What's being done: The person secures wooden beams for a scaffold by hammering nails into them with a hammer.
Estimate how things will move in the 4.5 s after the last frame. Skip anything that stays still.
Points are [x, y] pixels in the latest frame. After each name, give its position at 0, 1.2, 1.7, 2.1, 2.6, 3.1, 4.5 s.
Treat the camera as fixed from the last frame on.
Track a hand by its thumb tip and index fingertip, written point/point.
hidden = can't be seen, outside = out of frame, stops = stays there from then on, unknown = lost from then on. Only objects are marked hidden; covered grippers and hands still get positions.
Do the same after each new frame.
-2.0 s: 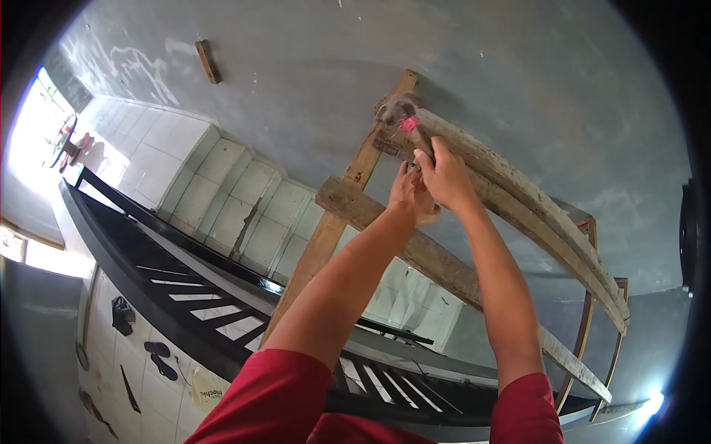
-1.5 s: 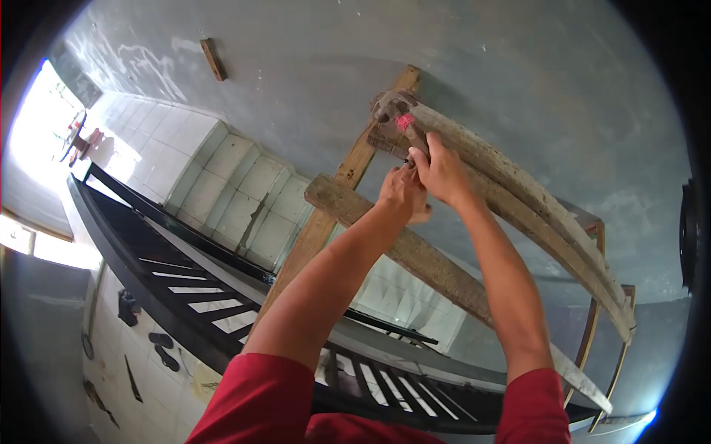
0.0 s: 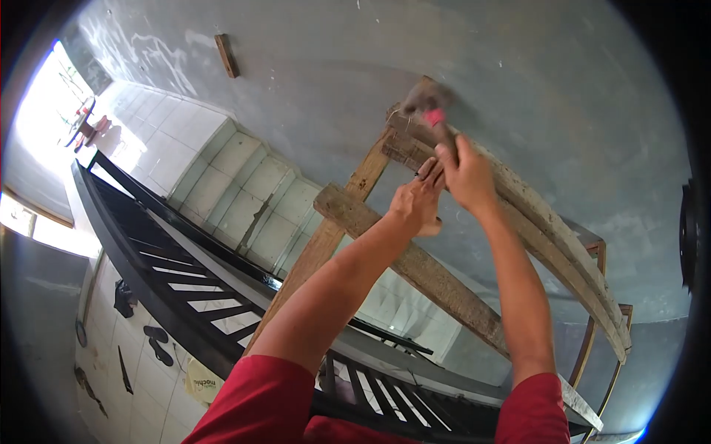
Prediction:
claw hammer with pink band: [434, 117] [420, 134] [419, 124] [424, 119] [446, 88] [413, 135] [546, 297]
left hand: [436, 215]/[442, 169] [431, 229]/[436, 184] [434, 216]/[440, 169] [433, 214]/[439, 169] [437, 219]/[443, 174] [435, 221]/[436, 180] [474, 200]/[466, 159]
right hand: [440, 144]/[455, 145] [426, 154]/[443, 155] [434, 139]/[449, 144] [436, 134]/[453, 134] [438, 130]/[454, 138] [425, 155]/[441, 159] [529, 315]/[523, 327]

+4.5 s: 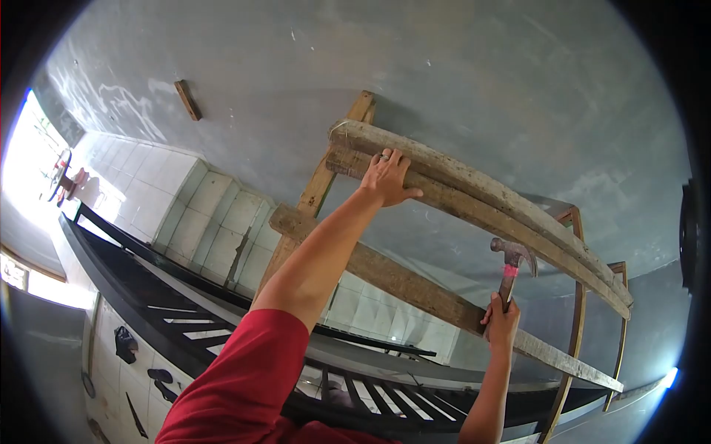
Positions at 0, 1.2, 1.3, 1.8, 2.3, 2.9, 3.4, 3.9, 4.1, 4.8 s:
left hand: [419, 195]/[406, 159] [436, 172]/[413, 143] [435, 171]/[411, 141] [442, 172]/[424, 144] [437, 170]/[419, 143] [434, 170]/[411, 140] [427, 171]/[411, 140] [256, 312]/[251, 287] [295, 347]/[292, 324] [348, 433]/[356, 417]

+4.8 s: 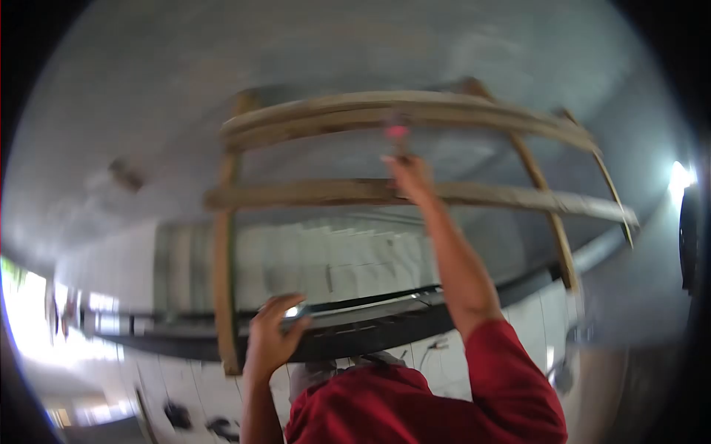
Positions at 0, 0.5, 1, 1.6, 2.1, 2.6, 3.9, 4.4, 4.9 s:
claw hammer with pink band: [398, 133] [487, 179] [532, 217] [533, 212] [512, 174] [512, 172] [489, 150] [488, 150] [482, 146]
long weathered wooden beam: [428, 192] [428, 192] [428, 192] [484, 202] [468, 170] [467, 167] [431, 139] [437, 139] [448, 137]
left hand: [305, 320]/[300, 299] [267, 275]/[258, 248] [335, 197]/[323, 152] [326, 210]/[301, 186] [300, 196]/[283, 174] [285, 203]/[258, 180] [323, 154]/[310, 123] [320, 150]/[309, 123] [322, 145]/[311, 121]
right hand: [386, 159]/[393, 172] [463, 196]/[465, 201] [517, 209]/[516, 211] [515, 198]/[519, 204] [494, 164]/[498, 167] [491, 160]/[496, 162] [476, 137]/[474, 141] [471, 133]/[470, 135] [463, 133]/[467, 146]

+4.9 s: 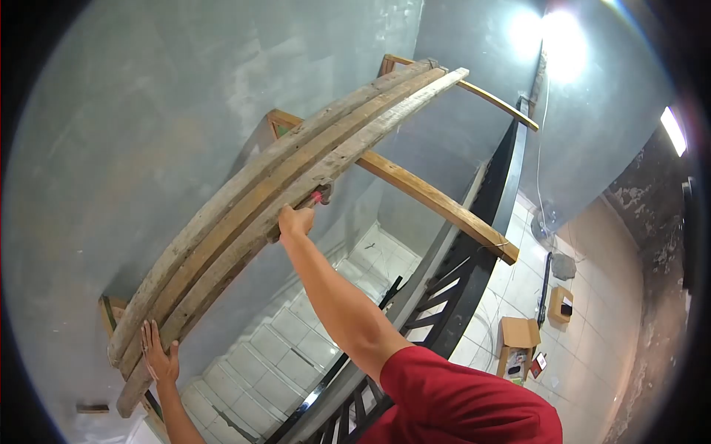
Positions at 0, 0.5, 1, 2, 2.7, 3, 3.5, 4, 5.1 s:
claw hammer with pink band: [314, 198] [316, 198] [322, 196] [322, 199] [318, 199] [315, 198] [309, 225] [260, 421] hidden
long weathered wooden beam: [280, 206] [279, 207] [257, 232] [273, 221] [278, 214] [252, 238] [216, 256] stops
left hand: [176, 340]/[152, 321] [176, 340]/[151, 323] [177, 345]/[151, 328] [176, 340]/[152, 324] [176, 341]/[152, 322] [200, 359]/[168, 339] outside outside outside
right hand: [283, 205]/[300, 210] [283, 205]/[298, 208] [287, 202]/[292, 202] [295, 199]/[302, 198] [285, 201]/[303, 202] [282, 195]/[291, 196] [307, 216]/[300, 221] [252, 431]/[264, 432] unknown

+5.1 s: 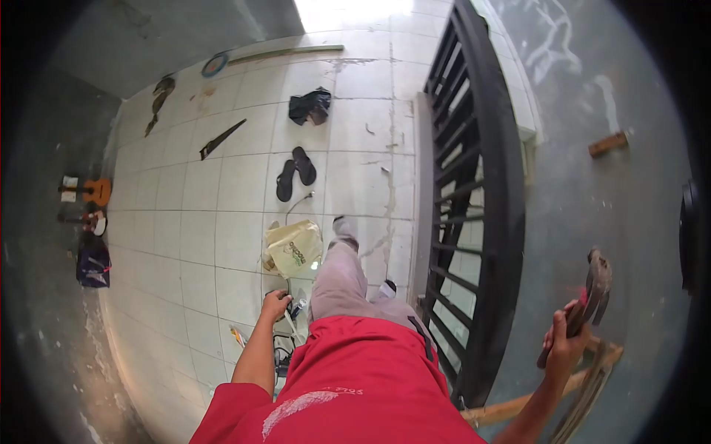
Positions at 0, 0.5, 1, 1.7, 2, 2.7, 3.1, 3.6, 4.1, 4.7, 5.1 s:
claw hammer with pink band: [581, 300] [424, 167] [392, 137] [394, 125] stops
black plastic bag: [310, 107] [310, 107] [310, 107] [312, 105] [317, 98] [331, 111] stops
rusty metal scraper: hidden [317, 114] [317, 114] [317, 114] [317, 114] [344, 123] [363, 139] stops
left hand: [289, 296]/[284, 288] [279, 184]/[281, 179] [296, 130]/[290, 133] [300, 109]/[299, 110] [309, 104]/[311, 102] [323, 121]/[318, 118] [338, 127]/[338, 127] [338, 138]/[339, 123] [328, 123]/[335, 115] [327, 124]/[334, 118] [326, 118]/[331, 111]
right hand: [561, 313]/[568, 308] [410, 181]/[419, 183] [388, 139]/[396, 142] [392, 130]/[396, 128] [393, 132]/[398, 128] [348, 121]/[346, 112] [364, 134]/[362, 130] [353, 122]/[353, 120] [359, 125]/[359, 124] [346, 132]/[348, 132] [349, 122]/[344, 121]

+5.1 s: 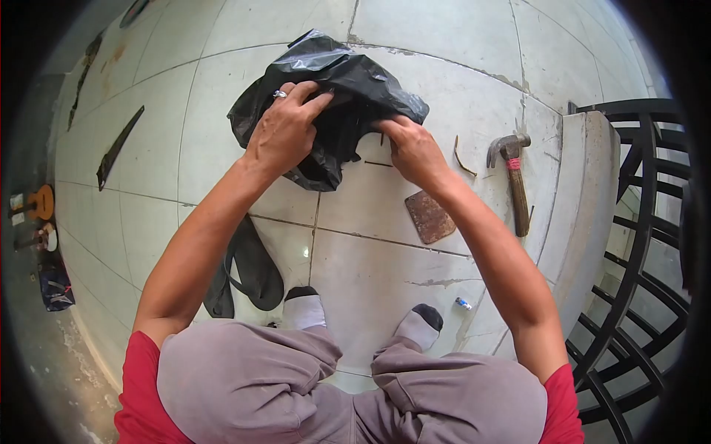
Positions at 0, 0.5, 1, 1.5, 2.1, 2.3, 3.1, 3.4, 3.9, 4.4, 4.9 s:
metal nail: hidden hidden [396, 140] [373, 152] hidden hidden hidden hidden hidden hidden hidden
left hand: [310, 116]/[331, 93] [314, 134]/[342, 104] [362, 151]/[366, 123] [368, 161]/[369, 153] [336, 100]/[334, 93] [332, 101]/[331, 95] [343, 120]/[346, 118] [348, 121]/[351, 117] [353, 118]/[355, 116] stops
right hand: [393, 137]/[379, 127] [382, 116]/[375, 110] [403, 147]/[398, 147] [450, 155]/[451, 155] [403, 105]/[392, 92] [391, 98]/[371, 83] [406, 109]/[399, 101] [392, 94]/[392, 91] [381, 100]/[381, 91] [390, 100]/[386, 86] [393, 99]/[393, 92]

